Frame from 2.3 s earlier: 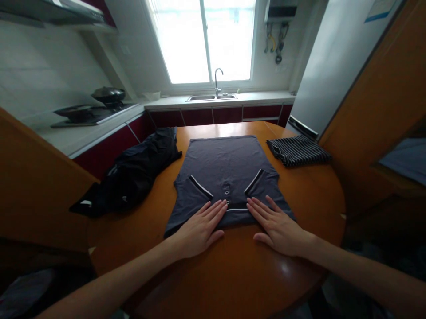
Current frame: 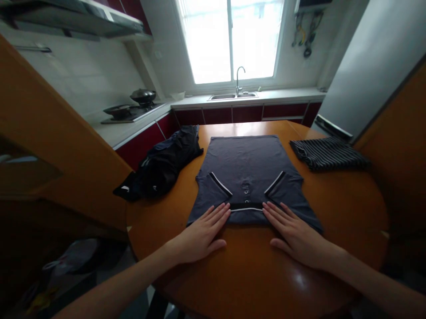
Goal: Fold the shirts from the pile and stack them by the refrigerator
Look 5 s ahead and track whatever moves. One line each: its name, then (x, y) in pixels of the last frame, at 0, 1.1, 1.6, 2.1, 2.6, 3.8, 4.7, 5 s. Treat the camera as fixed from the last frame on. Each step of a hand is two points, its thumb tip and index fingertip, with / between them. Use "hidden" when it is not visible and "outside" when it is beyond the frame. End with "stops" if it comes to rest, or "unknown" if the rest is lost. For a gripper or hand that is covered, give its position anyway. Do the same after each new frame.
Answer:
grey-blue polo shirt: (248, 176) (247, 174) (246, 168) (246, 165) (246, 162) (243, 157) stops
left hand: (225, 241)/(233, 212) (226, 215)/(233, 207) (227, 190)/(229, 191) (227, 190)/(230, 188) (229, 181)/(232, 181) (230, 160)/(228, 161) (217, 157)/(213, 157) (213, 155)/(212, 156)
right hand: (273, 237)/(261, 211) (279, 218)/(261, 210) (268, 189)/(264, 191) (266, 189)/(267, 190) (265, 181)/(268, 184) (258, 159)/(261, 161) (269, 153)/(272, 156) (273, 153)/(274, 155)

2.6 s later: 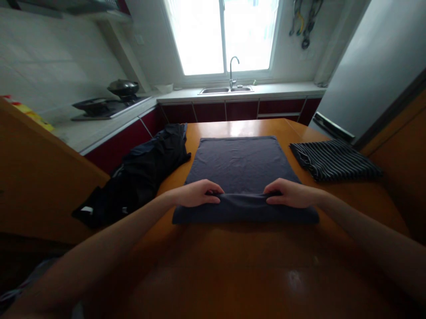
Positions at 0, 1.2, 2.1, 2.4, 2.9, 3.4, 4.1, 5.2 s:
grey-blue polo shirt: (242, 179) (239, 166) (240, 166) (239, 166) (239, 166) (238, 165) (238, 165) (240, 215)
left hand: (221, 201)/(225, 199) (224, 169)/(221, 169) (207, 164)/(203, 164) (202, 163)/(202, 163) (201, 165)/(200, 162) (242, 180)/(241, 166) (206, 198)/(211, 184) (184, 194)/(182, 197)
right hand: (267, 202)/(269, 204) (256, 169)/(260, 169) (268, 161)/(272, 163) (273, 161)/(274, 162) (274, 160)/(277, 162) (250, 175)/(249, 163) (277, 185)/(275, 177) (302, 206)/(302, 213)

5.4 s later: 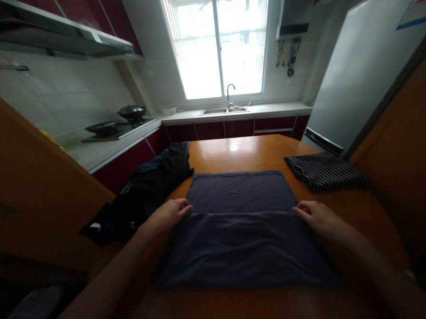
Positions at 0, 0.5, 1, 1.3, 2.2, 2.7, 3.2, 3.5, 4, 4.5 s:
grey-blue polo shirt: (242, 224) (243, 224) (242, 223) (243, 222) (243, 218) stops
left hand: (193, 204)/(189, 210) (193, 215)/(187, 218) (195, 215)/(196, 211) (196, 214)/(194, 215) (208, 217)/(213, 204) (197, 205)/(194, 207) (197, 202)/(198, 198) (213, 218)/(221, 206) stops
right hand: (292, 207)/(294, 214) (295, 213)/(296, 216) (291, 214)/(291, 214) (291, 211)/(293, 214) (297, 201)/(295, 201) (290, 206)/(289, 207) (297, 195)/(292, 197) (288, 203)/(280, 205) (291, 203)/(288, 203) (288, 200)/(289, 200)

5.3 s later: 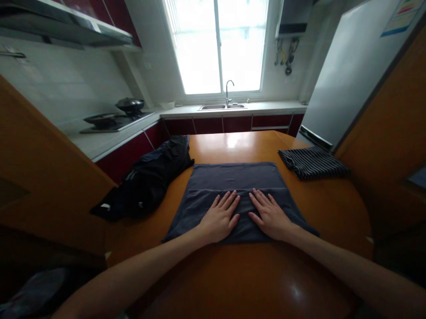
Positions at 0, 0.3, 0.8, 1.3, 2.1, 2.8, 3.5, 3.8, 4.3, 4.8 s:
grey-blue polo shirt: (238, 199) (238, 199) (239, 202) (237, 201) (239, 204) (239, 202) (239, 205) (239, 205) (238, 204) (240, 218)
left hand: (240, 217)/(241, 199) (213, 215)/(209, 198) (167, 235)/(168, 236) (172, 242)/(168, 239) (164, 224)/(172, 214) (200, 227)/(200, 206) (200, 169)/(198, 166) (201, 170)/(197, 167) (182, 173)/(184, 169) (168, 226)/(175, 225)
right hand: (250, 215)/(249, 196) (274, 207)/(274, 192) (301, 210)/(298, 209) (326, 228)/(323, 232) (310, 228)/(306, 218) (282, 223)/(278, 205) (267, 166)/(266, 165) (265, 169)/(267, 166) (285, 172)/(287, 172) (306, 219)/(305, 224)

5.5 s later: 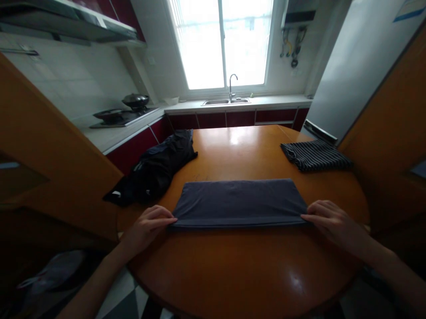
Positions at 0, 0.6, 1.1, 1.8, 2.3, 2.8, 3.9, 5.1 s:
left hand: (167, 222)/(178, 222) (235, 188)/(240, 179) (241, 198)/(244, 184) (243, 199)/(248, 186) (243, 198)/(246, 185) (235, 199)/(231, 183) (255, 211)/(253, 191) unknown
right hand: (313, 219)/(300, 219) (248, 184)/(243, 173) (264, 186)/(270, 176) (248, 201)/(248, 185) (275, 179)/(290, 174) (256, 196)/(258, 183) (283, 172)/(279, 165) (281, 187)/(284, 185)

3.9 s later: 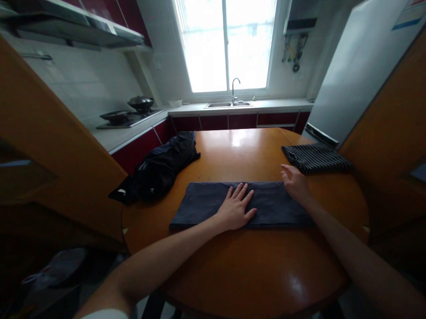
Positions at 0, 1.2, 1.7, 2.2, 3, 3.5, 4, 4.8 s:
grey-blue polo shirt: (241, 205) (239, 202) (240, 201) (234, 202) (220, 204) (220, 202) (210, 204) (209, 206)
right hand: (283, 173)/(280, 166) (282, 188)/(285, 185) (284, 191)/(281, 187) (262, 182)/(261, 176) (253, 179)/(246, 172) (253, 167)/(247, 169) (226, 178)/(224, 183) (226, 179)/(224, 179)

